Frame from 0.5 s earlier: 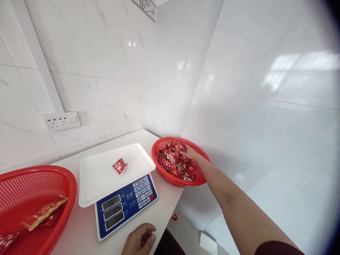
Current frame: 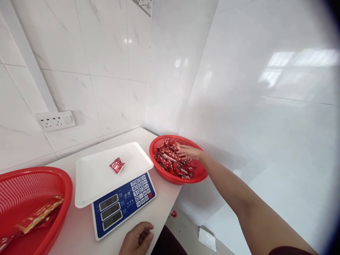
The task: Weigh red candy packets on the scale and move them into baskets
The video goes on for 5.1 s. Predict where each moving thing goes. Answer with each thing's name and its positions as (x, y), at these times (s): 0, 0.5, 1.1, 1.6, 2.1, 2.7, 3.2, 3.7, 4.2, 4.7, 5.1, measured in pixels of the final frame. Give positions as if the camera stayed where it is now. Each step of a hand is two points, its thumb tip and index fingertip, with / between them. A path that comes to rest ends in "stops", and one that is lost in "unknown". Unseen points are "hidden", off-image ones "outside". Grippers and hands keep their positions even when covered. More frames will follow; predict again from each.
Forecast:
dark red candy packet: hidden hidden hidden hidden hidden (129, 192) (92, 188) (94, 179) (103, 180) stops
bright red candy packet with round logo: hidden hidden hidden hidden hidden hidden (132, 181) (132, 166) stops
left hand: (153, 233)/(154, 230) (153, 233)/(154, 230) (153, 233)/(154, 231) (153, 234)/(154, 231) (154, 233)/(154, 231) (133, 198)/(126, 180) (108, 180)/(105, 178) (105, 181)/(98, 173) (127, 202)/(122, 196) (143, 231)/(144, 231) (144, 237)/(146, 239)
right hand: (177, 153)/(176, 149) (185, 175)/(181, 161) (189, 177)/(180, 164) (190, 171)/(187, 167) (187, 163)/(189, 164) (132, 189)/(133, 188) (124, 176)/(123, 172) (132, 164)/(131, 152) (128, 178)/(127, 176) (128, 184)/(125, 179) (154, 165)/(148, 161)

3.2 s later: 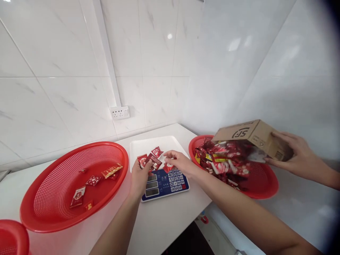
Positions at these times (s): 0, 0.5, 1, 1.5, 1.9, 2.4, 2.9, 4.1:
dark red candy packet: (143, 161) (145, 155) (150, 158) stops
bright red candy packet with round logo: (169, 167) (169, 155) stops
plain red candy packet: hidden hidden hidden hidden hidden hidden (202, 152) (164, 156)
left hand: (153, 159)/(150, 157) (151, 159)/(146, 152) (167, 180)/(162, 174) (177, 208)/(178, 209) (178, 213)/(179, 216) (180, 213)/(180, 217) (178, 215)/(180, 218) (173, 202)/(174, 203)
right hand: (165, 159)/(163, 156) (170, 152)/(170, 142) (168, 162)/(167, 160) (167, 168)/(164, 163) (192, 158)/(185, 153) (228, 160)/(226, 156) (206, 152)/(203, 146) (191, 203)/(193, 212)

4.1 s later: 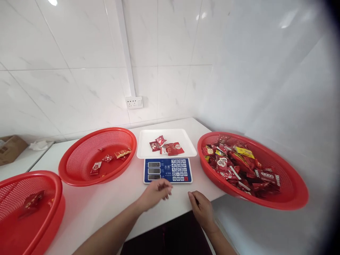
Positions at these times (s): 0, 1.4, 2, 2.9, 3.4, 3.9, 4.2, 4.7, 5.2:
red plastic basket: (98, 156) (98, 156) (98, 156) (99, 154) (99, 144) stops
left hand: (171, 187)/(171, 188) (177, 150)/(175, 141) (165, 147)/(163, 138) (118, 170)/(118, 163) (113, 158)/(114, 154) (110, 156)/(110, 153) (110, 156)/(110, 154) (114, 156)/(112, 149) (169, 152)/(165, 146)
right hand: (189, 193)/(191, 202) (190, 196)/(190, 205) (189, 197)/(190, 205) (188, 196)/(189, 205) (188, 197)/(190, 205) (189, 197)/(190, 205) (188, 197)/(189, 205) (193, 181)/(192, 188) (198, 179)/(198, 187)

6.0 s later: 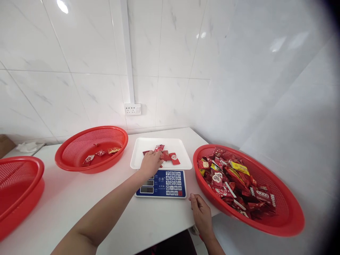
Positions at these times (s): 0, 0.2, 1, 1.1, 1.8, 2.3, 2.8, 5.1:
left hand: (163, 160)/(162, 158) (164, 163)/(162, 158) (166, 161)/(164, 156) (164, 158)/(163, 155) (162, 163)/(168, 155) (164, 160)/(166, 155) (176, 159)/(171, 150) unknown

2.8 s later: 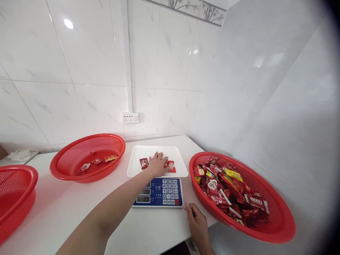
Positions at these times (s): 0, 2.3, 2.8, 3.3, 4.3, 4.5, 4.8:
red plastic basket: (88, 157) hidden outside stops
red plastic basket: (14, 198) (14, 198) (61, 179) (84, 170) stops
dark red candy packet: (144, 163) (144, 163) (144, 163) (144, 163) (139, 153) (127, 157) (109, 163)

